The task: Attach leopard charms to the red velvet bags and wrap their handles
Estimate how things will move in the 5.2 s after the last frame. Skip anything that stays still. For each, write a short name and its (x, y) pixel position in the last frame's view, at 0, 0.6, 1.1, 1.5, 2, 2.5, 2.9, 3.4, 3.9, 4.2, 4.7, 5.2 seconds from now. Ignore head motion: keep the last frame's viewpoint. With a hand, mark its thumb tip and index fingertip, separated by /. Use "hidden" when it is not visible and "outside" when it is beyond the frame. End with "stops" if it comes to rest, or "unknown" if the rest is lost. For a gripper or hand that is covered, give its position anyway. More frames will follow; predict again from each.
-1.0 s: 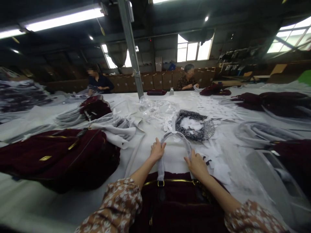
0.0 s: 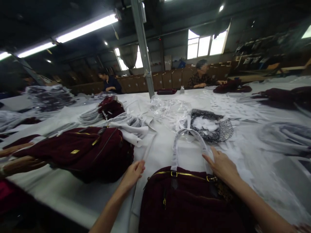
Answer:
red velvet handbag: (190, 204) (191, 231) (195, 228) (197, 221) (199, 225) outside outside outside outside outside (195, 230) (193, 231)
small white wrapping paper: hidden hidden hidden hidden hidden (235, 182) (177, 190) (161, 185) (153, 196) (150, 195) (147, 193) (147, 192)
left hand: (144, 160)/(146, 163) (151, 201)/(150, 193) (154, 187)/(156, 187) (163, 200)/(160, 194) (164, 203)/(160, 193) (157, 205)/(157, 196) (154, 205)/(156, 198) (152, 204)/(155, 200) (151, 202)/(154, 198) (151, 204)/(148, 193) (143, 200)/(148, 197) (145, 199)/(146, 190)
right hand: (204, 155)/(210, 151) (210, 191)/(207, 189) (209, 188)/(204, 182) (214, 178)/(214, 167) (229, 183)/(230, 184) (235, 182)/(231, 183) (178, 191)/(180, 183) (159, 187)/(164, 180) (153, 196)/(153, 193) (149, 198)/(151, 195) (152, 192)/(150, 183) (148, 197)/(148, 199)

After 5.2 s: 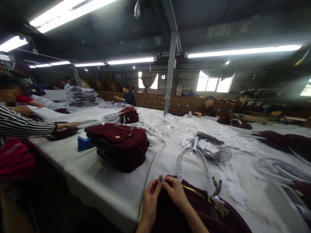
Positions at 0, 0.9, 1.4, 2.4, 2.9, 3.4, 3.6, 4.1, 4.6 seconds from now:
small white wrapping paper: (161, 179) (166, 179) (165, 180) (166, 180) (166, 180) (167, 181) (167, 181) (170, 181) (167, 186)
left hand: (160, 184)/(158, 180) (164, 186)/(164, 181) (163, 185)/(165, 182) (165, 183)/(166, 184) (164, 183)/(166, 187) (166, 185)/(167, 186) (165, 184)/(166, 184) (168, 190)/(172, 188) (167, 187)/(167, 184)
right hand: (163, 181)/(161, 185) (166, 181)/(164, 183) (166, 182)/(163, 184) (167, 181)/(165, 185) (168, 182)/(166, 183) (169, 183)/(166, 184) (169, 182)/(166, 185) (170, 182)/(168, 184) (169, 179)/(169, 186)

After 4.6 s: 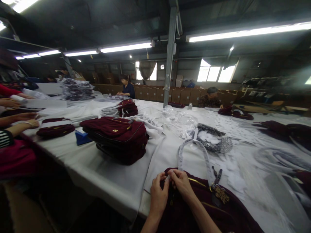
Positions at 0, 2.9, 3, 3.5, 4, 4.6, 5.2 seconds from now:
red velvet handbag: (198, 205) (198, 207) (205, 219) (199, 214) (198, 210) (200, 208) (203, 209)
piece of clear tape: hidden outside (251, 210) (165, 178) stops
left hand: (167, 179)/(167, 176) (167, 178)/(165, 177) (168, 180)/(166, 178) (165, 179)/(167, 180) (165, 178)/(167, 179) (165, 178)/(166, 177) (166, 179)/(167, 182)
right hand: (170, 171)/(170, 177) outside (254, 214)/(252, 219) (167, 178)/(168, 183) (169, 177)/(169, 180) (168, 177)/(168, 182) (174, 178)/(170, 178)

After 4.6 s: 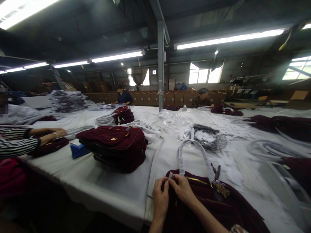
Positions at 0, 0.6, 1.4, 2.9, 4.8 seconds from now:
red velvet handbag: (203, 206) (206, 206) (208, 208) (211, 218) (200, 200)
left hand: (167, 181)/(168, 180) (168, 182)/(170, 185) (168, 186)/(170, 187) (166, 186)/(164, 180) (176, 194)/(174, 189)
right hand: (170, 179)/(171, 184) (176, 179)/(172, 180) (172, 182)/(169, 179) (186, 180)/(180, 176) (242, 169)/(235, 165)

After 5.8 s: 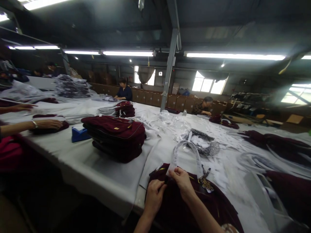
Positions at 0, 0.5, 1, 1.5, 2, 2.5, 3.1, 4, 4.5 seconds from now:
red velvet handbag: (186, 201) (187, 201) (188, 198) (188, 197) (188, 196) (187, 195) (188, 196) stops
small white wrapping paper: (171, 170) (166, 176) (165, 176) (163, 178) (162, 177) (163, 177) (164, 179) (166, 180) (168, 180)
left hand: (165, 184)/(167, 184) (165, 184)/(167, 187) (163, 181)/(162, 177) (162, 181)/(162, 181) (161, 181)/(160, 176) (163, 180)/(164, 181) (162, 183)/(164, 182) (163, 185)/(164, 184) (165, 188)/(167, 185)
right hand: (169, 170)/(171, 173) (166, 176)/(165, 179) (166, 178)/(163, 179) (167, 178)/(166, 171) (165, 180)/(163, 176) (166, 178)/(162, 178) (166, 180)/(162, 181) (167, 181)/(166, 184) (168, 181)/(167, 184)

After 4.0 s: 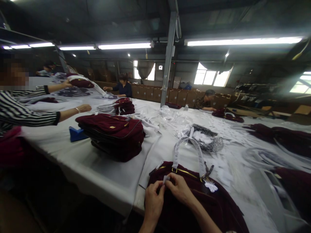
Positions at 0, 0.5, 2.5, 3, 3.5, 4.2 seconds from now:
small white wrapping paper: (166, 180) (168, 180) hidden hidden (174, 178) (168, 179)
piece of clear tape: hidden hidden (299, 209) (309, 223) (287, 232) (166, 184)
right hand: (168, 182)/(166, 184) (168, 181)/(168, 184) (305, 212)/(299, 217) outside (284, 231)/outside (168, 185)/(169, 191)

